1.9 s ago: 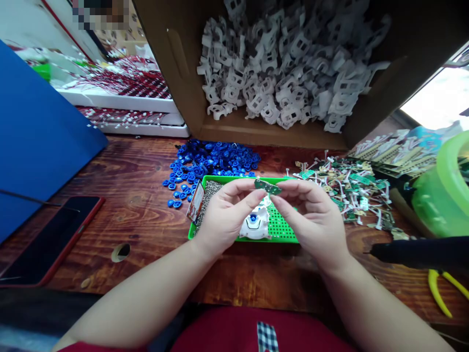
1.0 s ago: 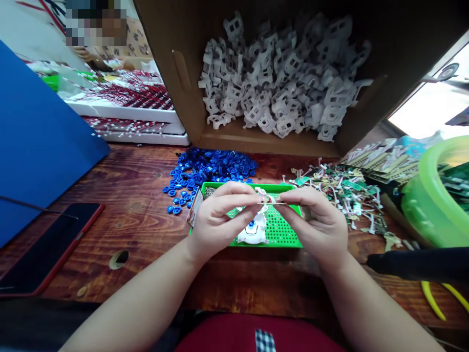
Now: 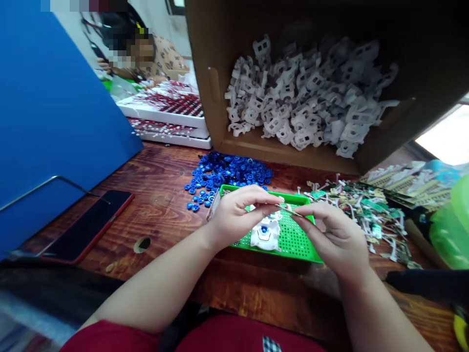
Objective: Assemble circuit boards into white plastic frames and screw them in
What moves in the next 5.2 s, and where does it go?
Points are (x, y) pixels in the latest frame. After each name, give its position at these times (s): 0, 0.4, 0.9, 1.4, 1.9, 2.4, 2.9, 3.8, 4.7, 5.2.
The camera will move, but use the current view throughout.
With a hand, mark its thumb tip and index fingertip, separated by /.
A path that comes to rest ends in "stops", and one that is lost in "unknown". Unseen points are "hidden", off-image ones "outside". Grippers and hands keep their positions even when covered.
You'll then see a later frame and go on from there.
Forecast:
small green circuit board: (287, 208) (291, 207) (288, 199) (295, 192) (313, 186) (290, 198) (282, 205) (279, 208) (290, 194) (279, 199)
small black plastic piece: hidden hidden hidden hidden (257, 184) (277, 212) (280, 214) (276, 214) (287, 199) (277, 202)
left hand: (278, 210)/(285, 206) (283, 211)/(287, 202) (213, 173)/(210, 168) (221, 170)/(216, 166) (264, 189)/(262, 192) (280, 213)/(281, 210) (283, 216)/(277, 212) (279, 213)/(270, 210) (267, 203)/(262, 205) (266, 219)/(255, 228)
right hand: (297, 221)/(295, 213) (303, 224)/(301, 214) (298, 215)/(297, 202) (304, 208)/(303, 197) (316, 201)/(319, 190) (300, 213)/(303, 200) (292, 217)/(291, 208) (288, 218)/(286, 213) (288, 207)/(294, 195) (285, 203)/(284, 200)

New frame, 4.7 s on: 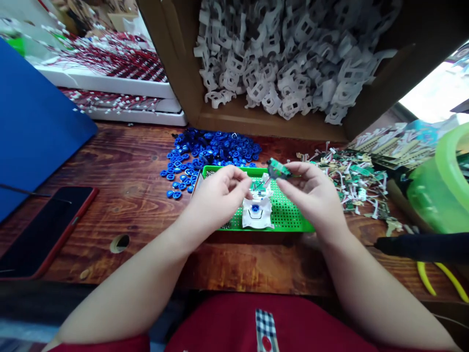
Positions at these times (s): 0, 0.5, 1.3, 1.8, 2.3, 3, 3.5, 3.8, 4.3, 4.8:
small green circuit board: (279, 169) (267, 176) (292, 172) (270, 197) (264, 197) (265, 198) (259, 189) (258, 188) (259, 187) (254, 253)
white plastic frame with circuit board: (257, 205) (253, 202) (273, 196) (267, 182) (269, 181) (268, 181) (260, 177) (257, 174) (261, 174) (258, 246)
small black plastic piece: (276, 175) (266, 179) (285, 179) (272, 204) (268, 202) (270, 204) (265, 198) (260, 196) (264, 195) (261, 264)
black electric screwdriver: (428, 247) (428, 247) (428, 247) (428, 247) (428, 247) (428, 247) (428, 247) (428, 247) (428, 247) outside
left hand: (254, 182)/(249, 185) (256, 199)/(244, 210) (280, 215)/(278, 181) (277, 214)/(272, 176) (274, 202)/(273, 173) (273, 201)/(271, 175) (270, 195)/(264, 165) (268, 195)/(260, 166) (270, 193)/(263, 170) (266, 256)/(263, 236)
right hand: (277, 184)/(283, 170) (274, 180)/(273, 177) (292, 193)/(307, 169) (282, 219)/(277, 197) (288, 213)/(276, 194) (278, 199)/(274, 193) (272, 196)/(273, 189) (266, 200)/(269, 187) (272, 204)/(267, 188) outside

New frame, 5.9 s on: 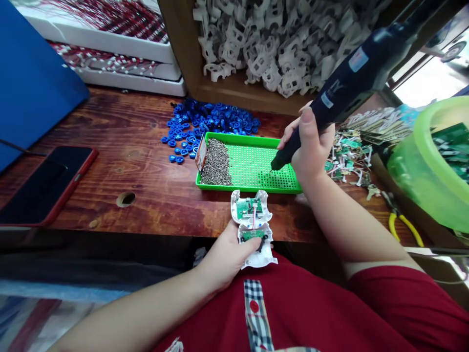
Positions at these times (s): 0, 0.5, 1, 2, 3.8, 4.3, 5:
black electric screwdriver: (344, 88) (363, 104) (363, 210) (383, 176) (355, 217) (360, 219) (352, 98)
right hand: (306, 116)/(303, 116) (343, 103)/(336, 106) unknown

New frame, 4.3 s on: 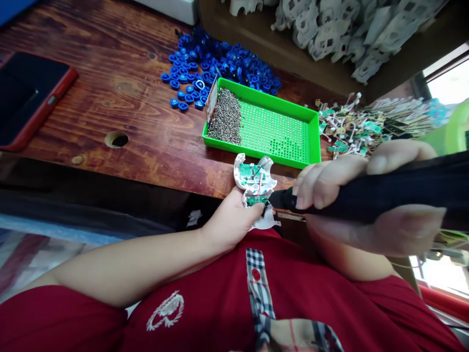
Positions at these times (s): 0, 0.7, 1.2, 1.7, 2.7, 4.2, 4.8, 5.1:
black electric screwdriver: (388, 191) (436, 36) (414, 43) (439, 79) (436, 94) (408, 22) (385, 89) (360, 100)
left hand: (273, 202)/(271, 183) (271, 204)/(268, 186) (271, 203)/(267, 186) (271, 202)/(267, 185) (269, 204)/(263, 186) (268, 217)/(268, 185) stops
right hand: (392, 205)/(376, 173) (373, 59)/(364, 64) (353, 66)/(350, 70) (466, 39)/(425, 55) (372, 108)/(359, 110) (332, 65)/(328, 71) unknown

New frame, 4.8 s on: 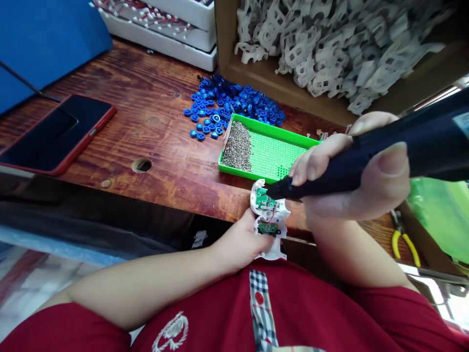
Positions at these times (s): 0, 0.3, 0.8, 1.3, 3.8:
right hand: (394, 147)/(366, 142) (371, 154)/(351, 147) (352, 165)/(338, 160) (342, 114)/(338, 111) unknown

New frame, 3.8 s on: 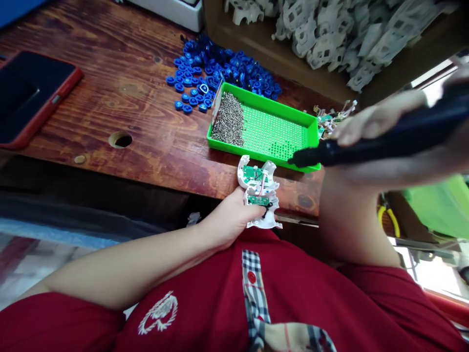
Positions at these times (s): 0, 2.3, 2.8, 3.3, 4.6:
small green circuit board: (258, 200) (257, 203) (263, 211) (270, 216) hidden
white plastic frame with circuit board: (259, 192) (260, 191) (266, 201) (273, 203) (274, 201)
small black plastic piece: (267, 207) hidden (271, 218) (278, 222) hidden
black electric screwdriver: hidden hidden (407, 189) (435, 185) (435, 185)
left hand: (274, 211)/(274, 189) (282, 209)/(279, 173) (278, 225)/(275, 196) (282, 226)/(278, 194) (262, 230)/(270, 207)

